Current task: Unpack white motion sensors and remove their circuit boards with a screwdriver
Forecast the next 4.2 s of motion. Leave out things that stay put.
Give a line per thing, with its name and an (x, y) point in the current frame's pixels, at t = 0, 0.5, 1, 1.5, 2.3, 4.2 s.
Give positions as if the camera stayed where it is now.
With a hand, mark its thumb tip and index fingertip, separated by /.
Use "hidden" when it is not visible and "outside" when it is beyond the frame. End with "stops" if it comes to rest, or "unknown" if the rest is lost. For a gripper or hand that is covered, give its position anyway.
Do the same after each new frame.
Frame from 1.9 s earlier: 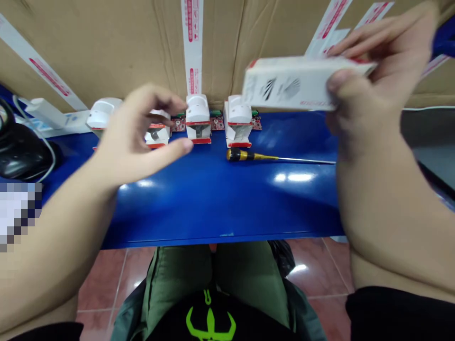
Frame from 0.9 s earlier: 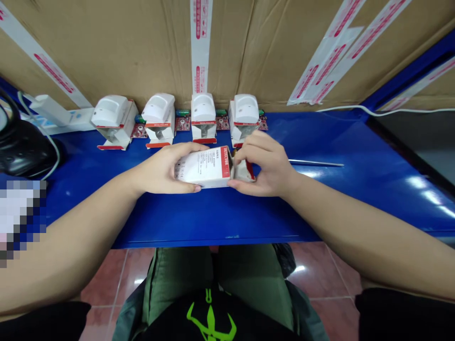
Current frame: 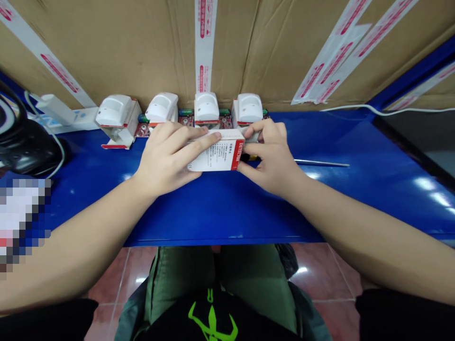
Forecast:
white and red cardboard sensor box: (215, 152) (209, 150) (200, 146) (203, 152) (186, 128) (286, 119)
white motion sensor housing (front cover): hidden hidden (233, 138) (238, 148) (212, 183) (208, 186)
left hand: (203, 165)/(216, 134) (204, 167)/(209, 131) (194, 170)/(200, 129) (198, 175)/(204, 135) (183, 157)/(170, 101) (203, 208)/(221, 174)
right hand: (232, 160)/(236, 162) (238, 153)/(240, 157) (247, 146)/(249, 147) (232, 159)/(234, 140) (216, 186)/(221, 167) (272, 133)/(298, 122)

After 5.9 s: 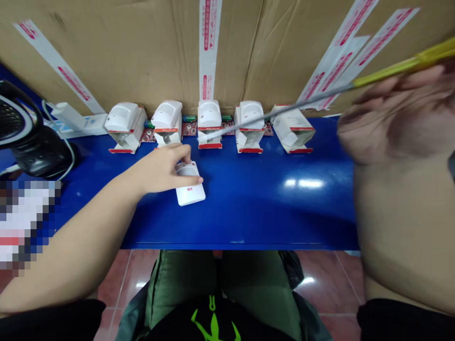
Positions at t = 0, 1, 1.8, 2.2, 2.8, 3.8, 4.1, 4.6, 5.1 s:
white motion sensor housing (front cover): (189, 184) (188, 171) (187, 171) (187, 171) (186, 164) (186, 158) (186, 157) (190, 168) (193, 173)
long screwdriver with yellow and black handle: hidden (288, 160) (280, 164) (280, 166) (287, 164) (291, 164) (290, 163) (288, 166) (290, 171)
left hand: (200, 180)/(185, 168) (200, 185)/(195, 171) (199, 183)/(205, 171) (201, 183)/(206, 170) (203, 179)/(206, 157) (198, 173)/(204, 155) (198, 175)/(205, 155) (203, 181)/(209, 162) (206, 186)/(210, 170)

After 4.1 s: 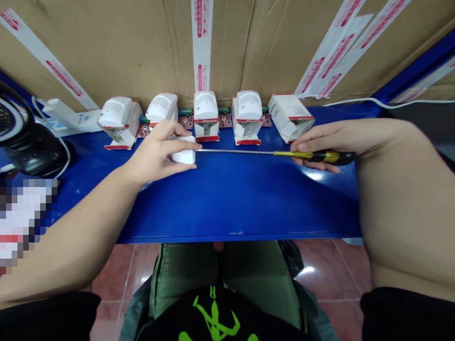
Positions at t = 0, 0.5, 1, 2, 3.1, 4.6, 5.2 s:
white motion sensor housing (front cover): (182, 151) (187, 161) (190, 166) (195, 171) (194, 171) (191, 165) (183, 166)
long screwdriver with yellow and black handle: (288, 153) (285, 156) (288, 161) (290, 166) (286, 164) (291, 162) (301, 157)
left hand: (195, 168)/(201, 148) (200, 174)/(206, 155) (203, 179)/(207, 163) (209, 184)/(211, 168) (205, 184)/(209, 170) (206, 165)/(206, 169) (187, 180)/(194, 159)
right hand: (285, 155)/(300, 164) (284, 164)/(299, 165) (284, 171)/(295, 171) (278, 174)/(284, 177) (278, 168)/(280, 175) (273, 166)/(294, 170) (287, 160)/(293, 161)

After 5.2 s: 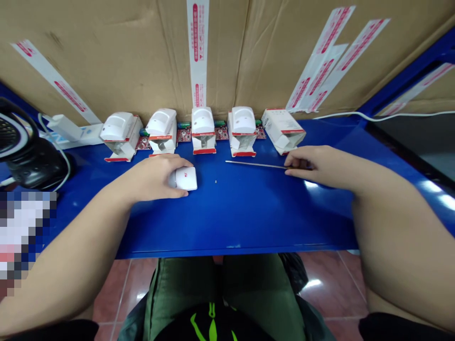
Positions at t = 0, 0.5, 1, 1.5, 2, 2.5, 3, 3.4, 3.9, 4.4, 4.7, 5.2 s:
white motion sensor housing (front cover): (182, 178) (186, 182) (202, 184) (215, 183) (215, 185) (186, 171) (180, 175) (188, 183) stops
sensor base with red circuit board: hidden hidden hidden hidden (218, 195) (214, 188) (221, 187) (221, 186) (222, 186) (222, 182) (223, 179) (225, 182)
green and blue 9V battery: hidden hidden hidden hidden hidden (228, 186) (234, 184) (236, 184) (237, 184) (239, 177) stops
left hand: (185, 192)/(193, 171) (192, 196)/(196, 176) (208, 199)/(215, 177) (227, 203)/(228, 176) (227, 204)/(229, 174) (194, 183)/(196, 163) (187, 186)/(192, 166) (209, 202)/(214, 177) (211, 201)/(218, 178) (210, 198)/(219, 170) (210, 193)/(221, 166) (214, 195)/(221, 169)
right hand: (282, 171)/(288, 172) (219, 184)/(211, 182) (237, 173)/(238, 181) (224, 198)/(217, 171) (228, 202)/(223, 177) (229, 198)/(226, 182) (234, 199)/(231, 182) (234, 201)/(231, 181) (235, 198)/(232, 179) (235, 193)/(224, 173) (230, 186)/(225, 168) (227, 187)/(229, 172)

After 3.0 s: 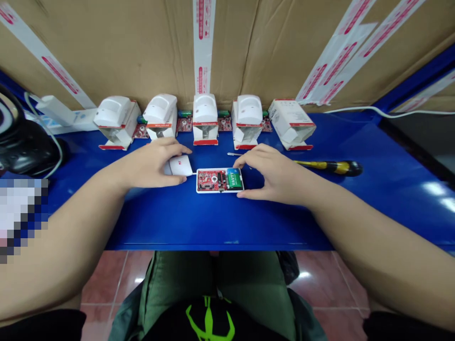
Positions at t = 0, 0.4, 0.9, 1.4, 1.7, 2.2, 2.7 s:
white motion sensor housing (front cover): (177, 166) (185, 175) stops
green and blue 9V battery: (234, 178) (236, 178) (238, 178) (240, 171) stops
left hand: (184, 178)/(191, 158) (207, 196)/(213, 169) (209, 194)/(217, 171) (208, 191)/(220, 162) (208, 186)/(222, 158) (213, 188)/(221, 161) (214, 190)/(220, 165)
right hand: (233, 193)/(231, 175) (233, 196)/(231, 175) (235, 192)/(232, 172) (235, 187)/(224, 165) (230, 180)/(225, 160) (226, 180)/(230, 164) (226, 184)/(232, 168)

